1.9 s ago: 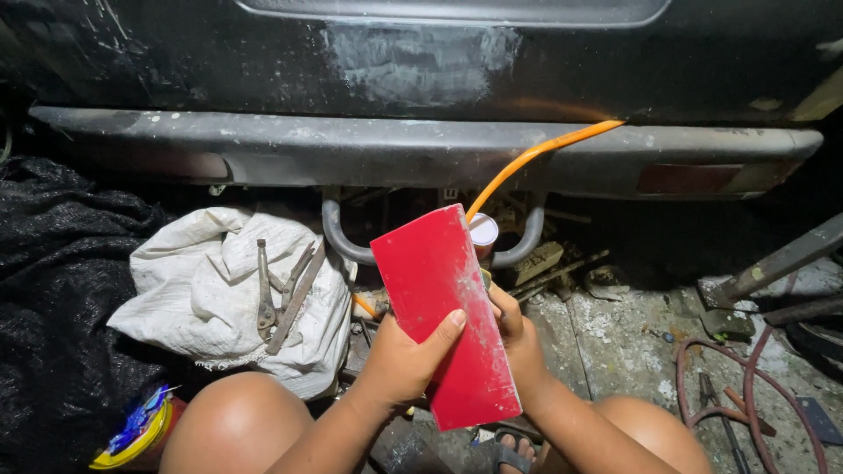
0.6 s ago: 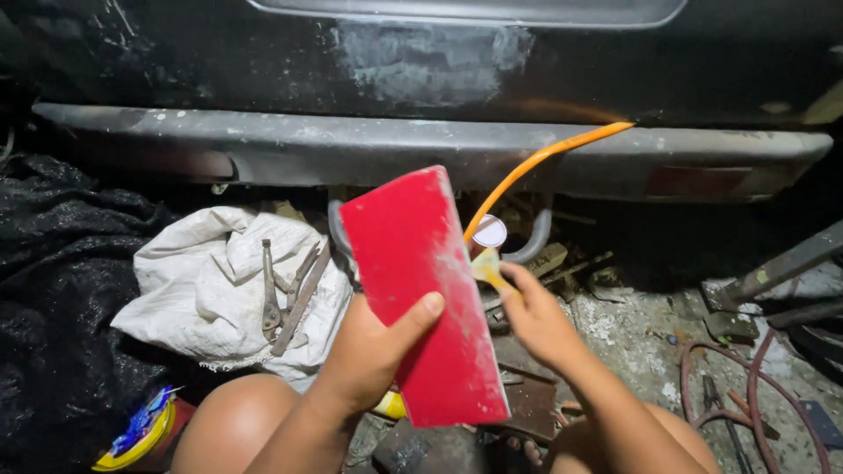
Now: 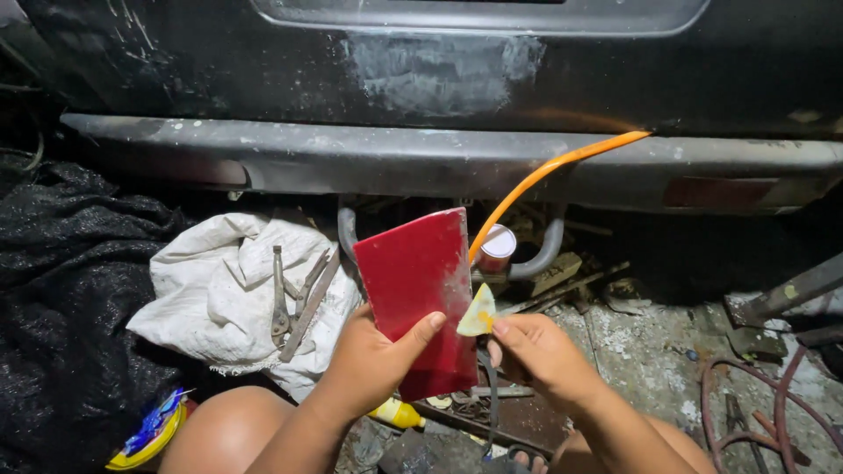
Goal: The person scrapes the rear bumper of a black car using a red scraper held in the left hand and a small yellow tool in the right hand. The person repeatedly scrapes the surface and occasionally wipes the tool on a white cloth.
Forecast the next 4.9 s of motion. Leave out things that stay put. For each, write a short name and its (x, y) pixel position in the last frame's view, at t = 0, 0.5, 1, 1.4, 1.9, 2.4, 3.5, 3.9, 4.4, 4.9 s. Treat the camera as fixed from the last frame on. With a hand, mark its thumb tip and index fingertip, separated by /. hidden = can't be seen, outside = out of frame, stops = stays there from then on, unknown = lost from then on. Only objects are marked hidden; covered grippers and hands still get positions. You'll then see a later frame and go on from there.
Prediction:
red rectangular plastic scraper: (420, 300) (451, 329) (490, 362) (440, 308) (449, 311) (447, 317) (454, 350) (444, 325) (449, 325) (430, 315)
small yellow putty knife: (485, 317) (514, 320) (616, 262) (527, 283) (503, 295) (499, 301) (626, 238) (556, 250) (546, 274) (479, 303)
left hand: (436, 318)/(433, 309) (463, 347)/(464, 312) (493, 382)/(488, 392) (450, 299)/(447, 306) (461, 302)/(458, 303) (463, 325)/(462, 316) (464, 351)/(461, 357) (446, 304)/(451, 308) (450, 304)/(456, 298) (438, 302)/(441, 307)
right hand: (494, 324)/(497, 365) (521, 323)/(526, 371) (619, 272)/(606, 319) (536, 298)/(546, 331) (514, 310)/(513, 324) (501, 312)/(515, 347) (640, 245)/(606, 260) (554, 279)/(539, 282) (548, 302)/(528, 288) (490, 319)/(481, 335)

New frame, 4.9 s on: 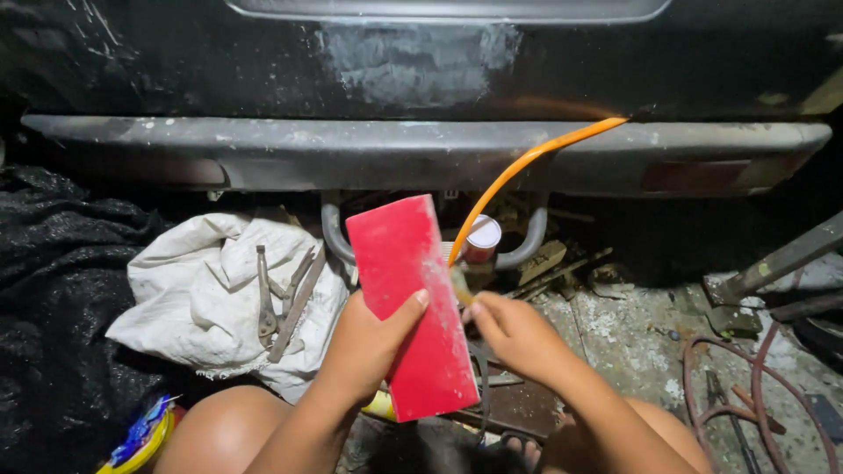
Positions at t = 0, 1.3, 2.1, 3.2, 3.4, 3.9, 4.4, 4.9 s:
red rectangular plastic scraper: (414, 307) (431, 347) (445, 342) (440, 327) (444, 331) (452, 332) (453, 333) (461, 337)
small yellow putty knife: (464, 294) (485, 317) (486, 301) (494, 321) (497, 322) (502, 319) (502, 312) (509, 312)
left hand: (421, 294)/(425, 299) (438, 320)/(447, 311) (449, 321)/(454, 316) (457, 340)/(453, 341) (461, 343)/(454, 343) (465, 346)/(461, 347) (467, 346)/(466, 346) (475, 351)/(472, 346)
right hand: (475, 309)/(466, 325) (487, 301)/(502, 354) (478, 303)/(444, 304) (483, 313)/(468, 330) (484, 315)/(458, 310) (486, 312)/(469, 326) (484, 305)/(463, 300) (492, 301)/(470, 299)

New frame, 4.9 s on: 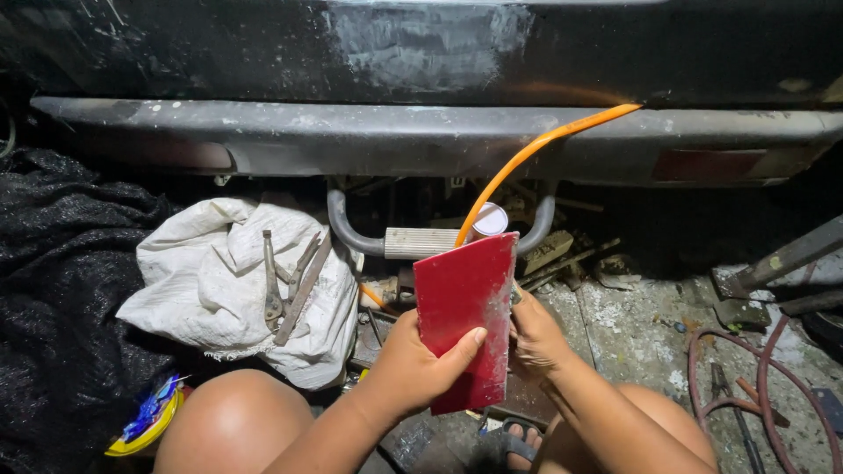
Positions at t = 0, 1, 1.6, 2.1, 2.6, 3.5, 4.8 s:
red rectangular plastic scraper: (466, 321) (475, 327) (531, 364) (395, 270) (414, 276) (466, 322) (467, 332)
small yellow putty knife: (515, 298) (526, 290) (510, 262) (510, 273) (474, 290) (579, 235) hidden
left hand: (480, 335)/(477, 331) (489, 343)/(489, 328) (525, 392)/(514, 393) (403, 262)/(395, 251) (444, 277)/(428, 292) (473, 331)/(468, 343) (485, 324)/(469, 324)
right hand: (498, 287)/(476, 285) (502, 284)/(485, 287) (517, 250)/(522, 308) (521, 260)/(518, 319) (478, 287)/(495, 334) (587, 237)/(569, 288) (488, 308)/(491, 311)

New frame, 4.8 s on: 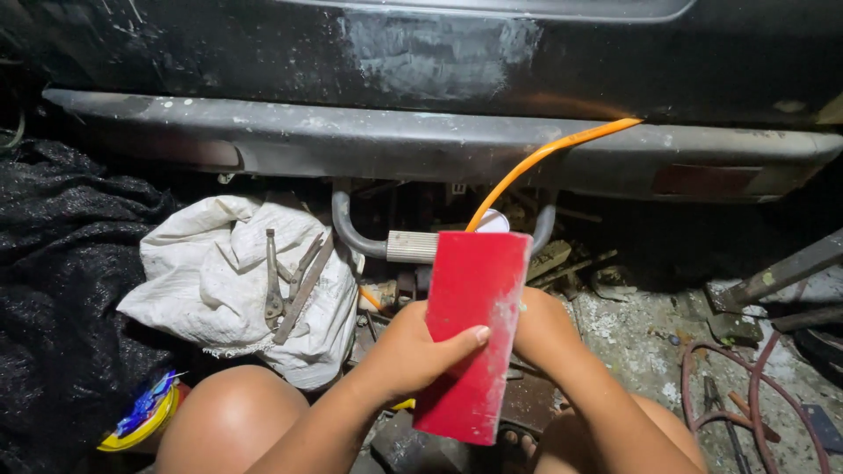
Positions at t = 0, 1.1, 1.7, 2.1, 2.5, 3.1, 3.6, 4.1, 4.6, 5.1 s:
red rectangular plastic scraper: (472, 336) (451, 304) (431, 301) (421, 287) (431, 298) (448, 334) (447, 327) (436, 314) (464, 359) (439, 297)
small yellow putty knife: hidden (503, 277) (758, 419) (516, 255) (502, 326) (491, 323) (497, 319) (494, 302) (540, 249) (476, 250)
left hand: (489, 328)/(473, 329) (462, 313)/(458, 313) (441, 295)/(436, 304) (431, 278)/(430, 289) (430, 273)/(437, 275) (455, 308)/(468, 302) (460, 333)/(459, 320) (450, 320)/(444, 320) (470, 374)/(459, 374) (447, 274)/(446, 278)
right hand: (490, 314)/(493, 317) (508, 280)/(520, 325) (673, 347)/(652, 380) (525, 274)/(511, 287) (509, 316)/(536, 364) (499, 316)/(519, 366) (507, 316)/(523, 363) (500, 297)/(522, 347) (542, 254)/(541, 309) (489, 267)/(481, 249)

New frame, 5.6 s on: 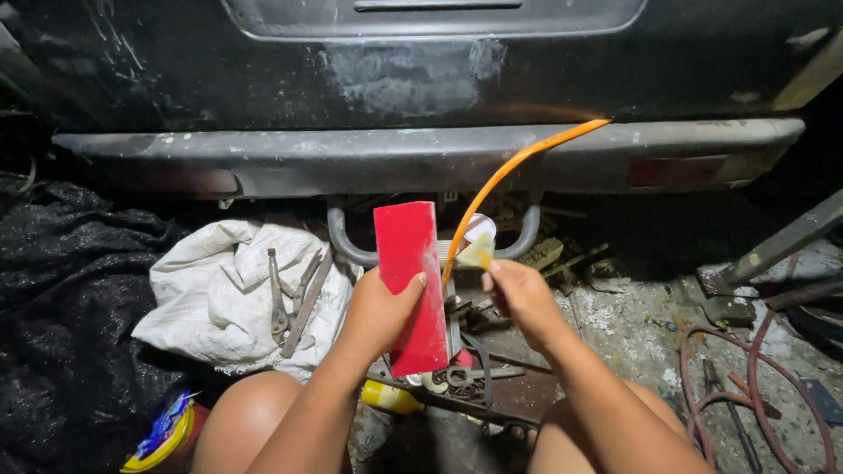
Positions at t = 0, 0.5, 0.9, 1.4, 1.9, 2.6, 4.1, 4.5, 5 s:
red rectangular plastic scraper: (411, 288) (409, 217) (411, 202) (424, 233) (395, 232) (363, 206) (339, 259) (325, 202) (321, 137)
small yellow putty knife: (482, 258) (490, 195) (461, 212) (501, 179) (443, 217) (437, 253) (397, 73) (397, 64) (408, 100)
left hand: (425, 275)/(413, 276) (430, 199)/(422, 202) (426, 194)/(411, 186) (441, 220)/(434, 214) (404, 230)/(395, 220) (371, 189)/(359, 200) (345, 256)/(345, 241) (329, 193)/(319, 197) (321, 140)/(322, 150)
right hand: (494, 263)/(485, 286) (502, 202)/(494, 217) (466, 213)/(467, 232) (506, 185)/(501, 200) (456, 222)/(444, 229) (455, 264)/(453, 285) (395, 104)/(400, 76) (395, 106)/(400, 67) (414, 134)/(412, 98)

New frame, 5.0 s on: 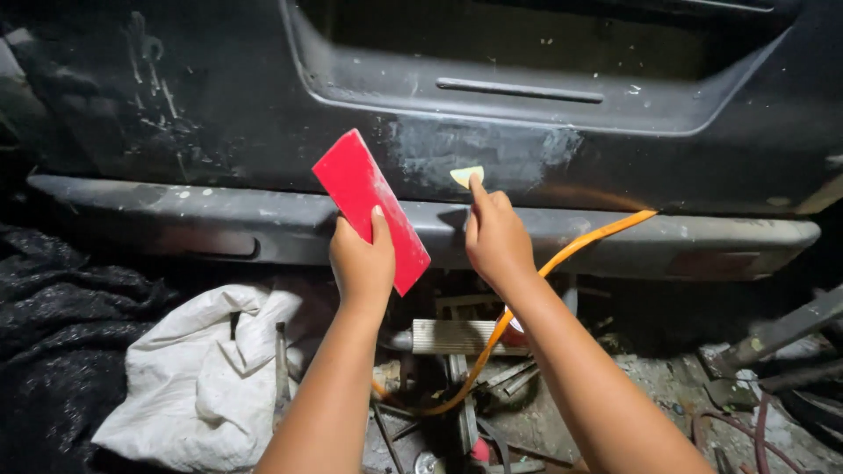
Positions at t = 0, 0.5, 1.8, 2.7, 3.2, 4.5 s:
red rectangular plastic scraper: (371, 212) (370, 177) (452, 248) (347, 275) (336, 268) (385, 295)
small yellow putty knife: (470, 180) (475, 165) (499, 254) (471, 141) (416, 156) (426, 292)
left hand: (372, 215)/(370, 225) (380, 185)/(374, 202) (440, 275)/(429, 277) (356, 264)/(340, 266) (339, 253)/(329, 255) (385, 292)/(390, 284)
right hand: (474, 216)/(473, 179) (480, 203)/(477, 162) (522, 265)/(490, 256) (468, 168)/(478, 139) (413, 192)/(421, 154) (442, 302)/(427, 291)

